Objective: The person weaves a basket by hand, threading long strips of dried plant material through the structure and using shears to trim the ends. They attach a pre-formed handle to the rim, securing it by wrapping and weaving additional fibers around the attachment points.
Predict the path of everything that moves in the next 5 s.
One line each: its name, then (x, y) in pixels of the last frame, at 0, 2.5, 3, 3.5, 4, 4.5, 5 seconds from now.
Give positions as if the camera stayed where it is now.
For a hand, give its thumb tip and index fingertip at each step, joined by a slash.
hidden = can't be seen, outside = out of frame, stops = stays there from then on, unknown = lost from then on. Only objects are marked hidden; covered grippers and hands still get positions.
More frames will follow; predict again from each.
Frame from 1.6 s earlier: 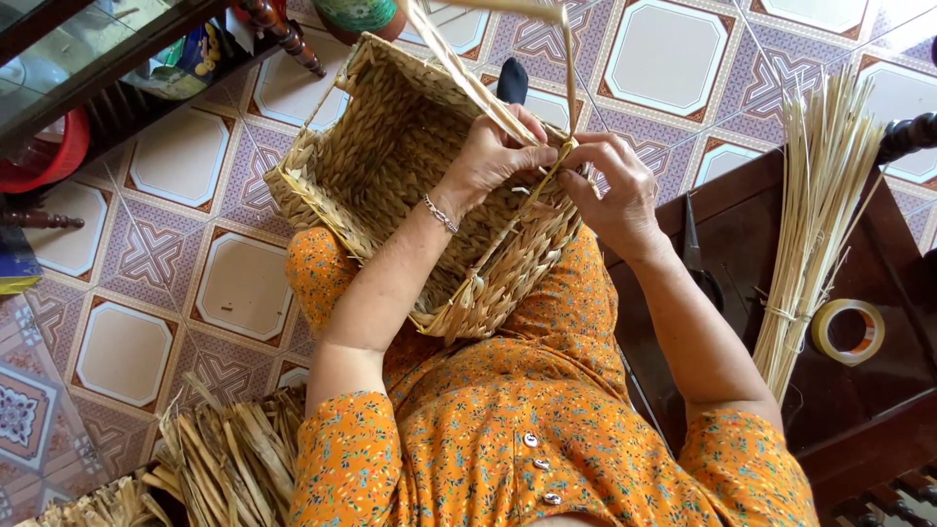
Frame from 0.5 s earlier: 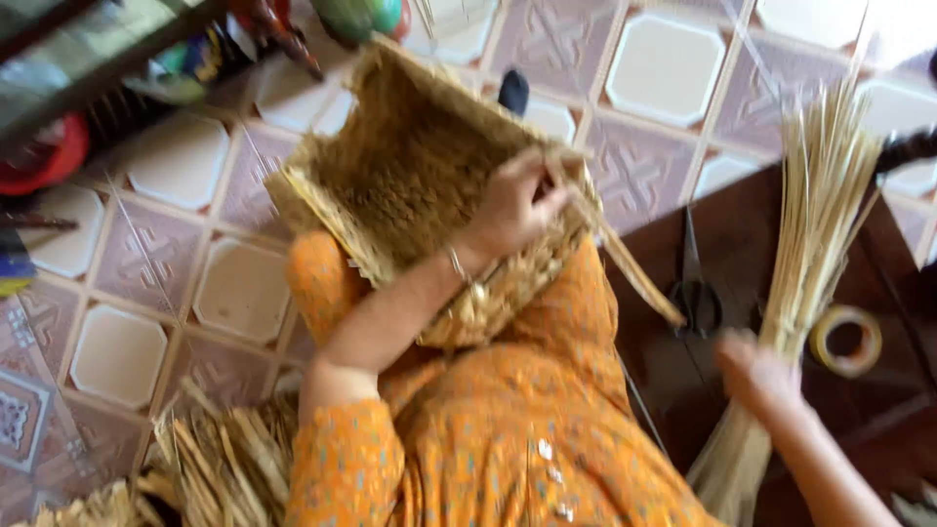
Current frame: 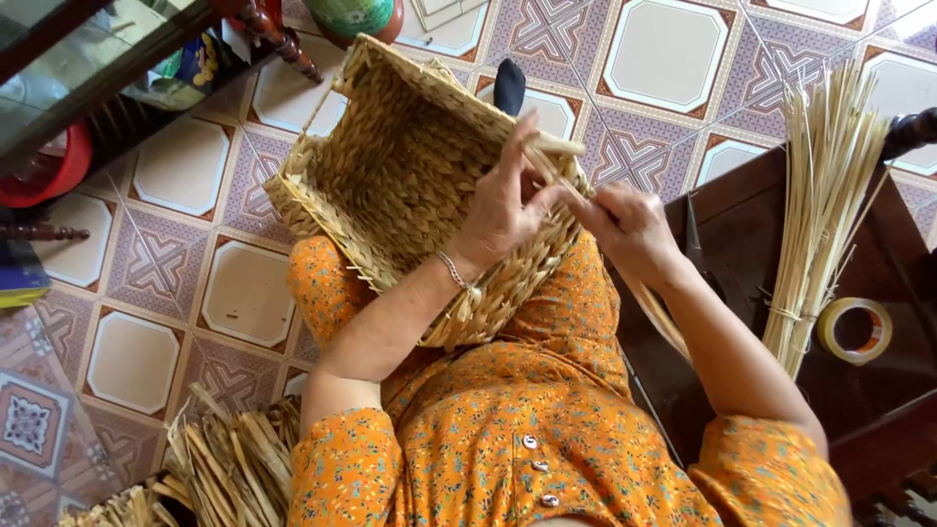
long flat dried plant strip: (622, 263) hidden (430, 62) (487, 60) (467, 70) (589, 215) (632, 273)
right hand: (574, 208)/(602, 224) (560, 173)/(574, 139) (562, 173)/(582, 166) (564, 173)/(574, 165) (565, 176)/(574, 171) (656, 340)/(658, 327) (687, 385)/(692, 375)

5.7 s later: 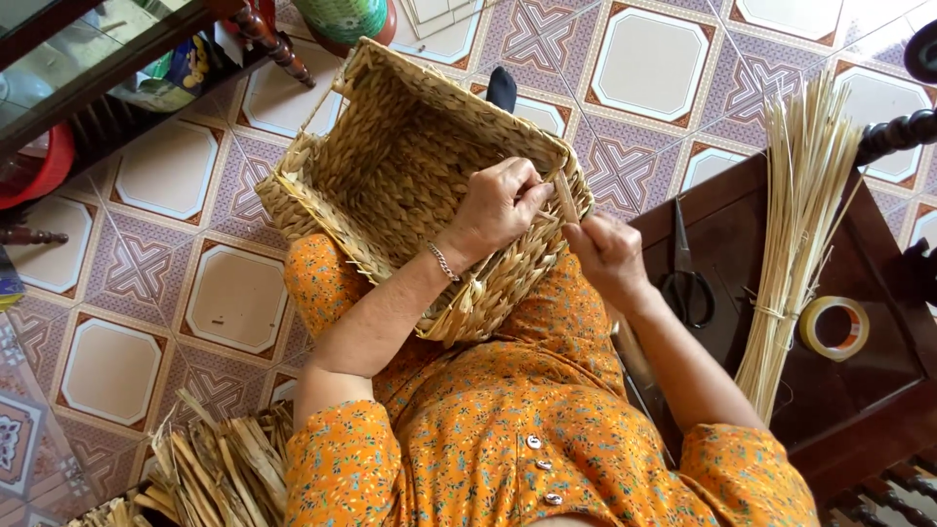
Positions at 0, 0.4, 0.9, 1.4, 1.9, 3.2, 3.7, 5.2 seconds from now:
long flat dried plant strip: (600, 278) (591, 263) (366, 141) (368, 122) (394, 110) (445, 97) (581, 243) (596, 256)
left hand: (548, 184)/(530, 190) (556, 181)/(557, 152) (454, 127)/(472, 133) (278, 92)/(211, 65) (334, 101)/(373, 114) (536, 178)/(543, 165) (535, 180)/(539, 172) (543, 188)/(542, 180)
right hand: (572, 223)/(586, 245) (571, 247)/(581, 269) (560, 177)/(565, 141) (556, 185)/(569, 144) (548, 192)/(573, 135) (555, 193)/(565, 193) (658, 338)/(670, 336) (592, 251)/(589, 272)

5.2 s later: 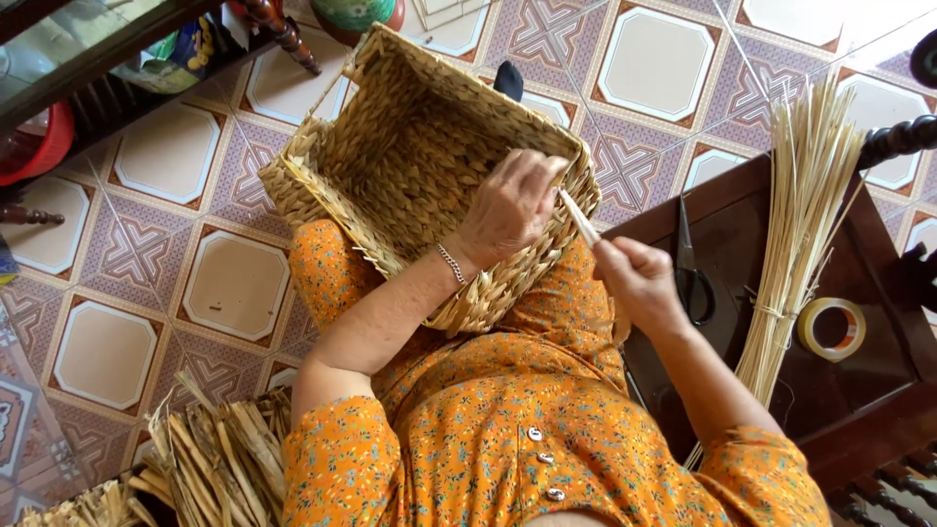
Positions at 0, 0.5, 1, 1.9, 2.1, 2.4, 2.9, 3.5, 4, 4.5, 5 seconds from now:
long flat dried plant strip: (603, 256) (570, 259) (463, 181) (409, 94) (449, 85) (472, 87) (461, 103) (573, 228) (600, 275) (592, 296) (622, 270)
left hand: (552, 188)/(551, 179) (565, 180)/(554, 176) (500, 107)/(498, 108) (315, 43)/(329, 59) (410, 77)/(445, 112) (524, 160)/(524, 149) (534, 174)/(536, 157) (538, 183)/(547, 164) (542, 182)/(550, 185) (544, 195)/(533, 194) (543, 206)/(554, 168)
right hand: (599, 251)/(596, 272) (585, 173)/(577, 144) (555, 182)/(559, 161) (552, 198)/(576, 141) (558, 193)/(582, 136) (551, 189)/(589, 148) (548, 199)/(560, 186) (634, 310)/(641, 308) (657, 355)/(654, 343) (561, 233)/(574, 252) (595, 241)/(599, 251)

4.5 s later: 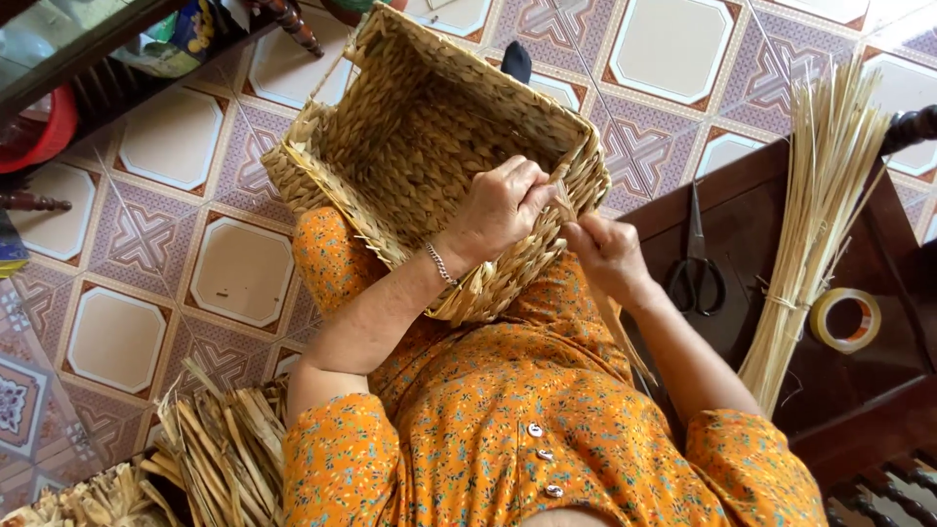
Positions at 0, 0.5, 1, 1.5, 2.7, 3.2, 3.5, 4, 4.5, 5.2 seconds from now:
long flat dried plant strip: (600, 290) (632, 263) (559, 284) (377, 99) (467, 96) (476, 108) (514, 101) (477, 117) (481, 131) (575, 236)
left hand: (554, 185)/(542, 185) (553, 197)/(566, 159) (543, 182)/(546, 169) (416, 105)/(412, 94) (483, 125)/(498, 144) (536, 174)/(536, 163) (548, 177)/(550, 164) (544, 178)/(548, 164) (535, 177)/(545, 174) (542, 190)/(548, 176)
right hand: (570, 224)/(583, 244) (605, 233)/(608, 243) (582, 217)/(582, 219) (555, 168)/(561, 152) (559, 186)/(579, 174) (558, 184)/(591, 159) (562, 188)/(589, 173) (562, 195)/(571, 186) (559, 193)/(563, 193) (643, 326)/(646, 321)

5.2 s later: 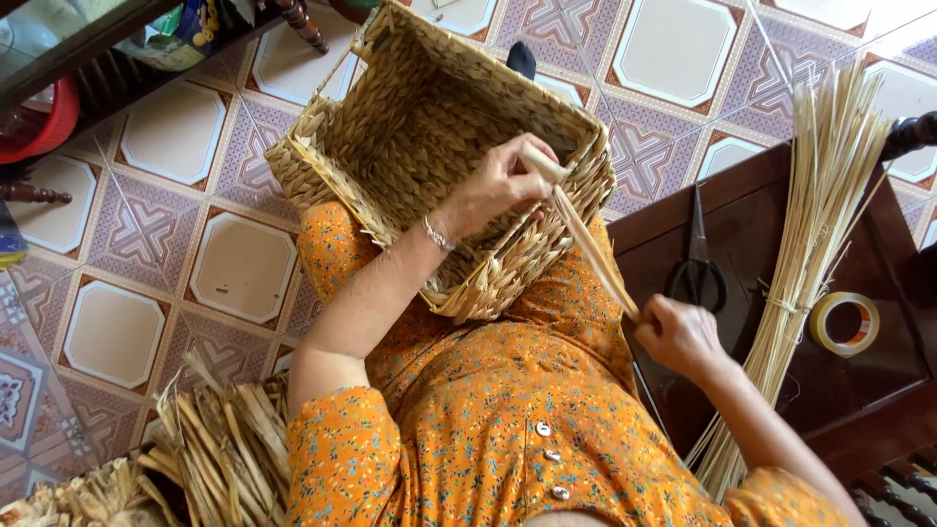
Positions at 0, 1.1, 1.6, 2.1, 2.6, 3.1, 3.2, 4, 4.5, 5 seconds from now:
long flat dried plant strip: (578, 234) (562, 244) (546, 286) (388, 96) (412, 125) (421, 134) (428, 130) (480, 163) (429, 192) hidden
left hand: (546, 188)/(552, 174) (553, 196)/(545, 195) (549, 198)/(542, 181) (445, 114)/(438, 113) (394, 98)/(296, 63) (370, 111)/(348, 130) (377, 113)/(386, 140) (470, 148)/(463, 146) (442, 192)/(444, 190) (490, 242)/(471, 251)
right hand: (645, 325)/(649, 320) (558, 255)/(570, 275) (556, 251)/(566, 262) (551, 198)/(581, 131) (576, 181)/(580, 185) (556, 190)/(575, 171) (554, 188)/(579, 172) (549, 207)/(549, 207) (532, 217)/(518, 217) (514, 223)/(520, 213)

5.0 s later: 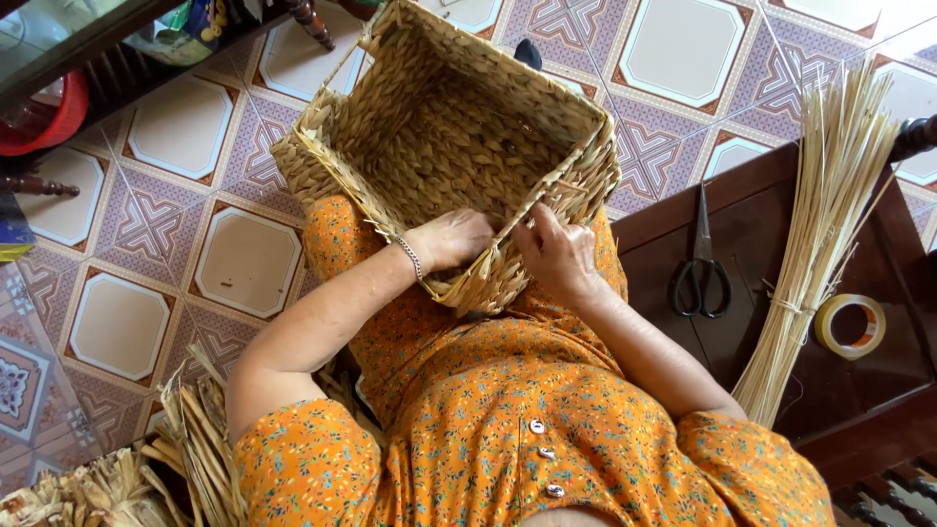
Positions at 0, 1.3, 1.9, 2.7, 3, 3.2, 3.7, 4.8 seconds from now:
long flat dried plant strip: hidden (599, 215) (471, 89) (519, 181) (536, 213) (556, 230) (620, 268) (595, 228)
left hand: (493, 239)/(474, 248) (546, 204)/(541, 179) (529, 164)/(529, 184) (550, 183)/(551, 151) (546, 178)/(550, 162) (549, 174)/(545, 179) (557, 181)/(545, 184) (549, 187)/(547, 177)
right hand: (517, 220)/(524, 210) (618, 225)/(606, 229) (581, 184)/(569, 194) (541, 227)/(548, 210) (522, 232)/(522, 234) (566, 231)/(555, 245) (608, 231)/(609, 261) (678, 193)/(653, 190)

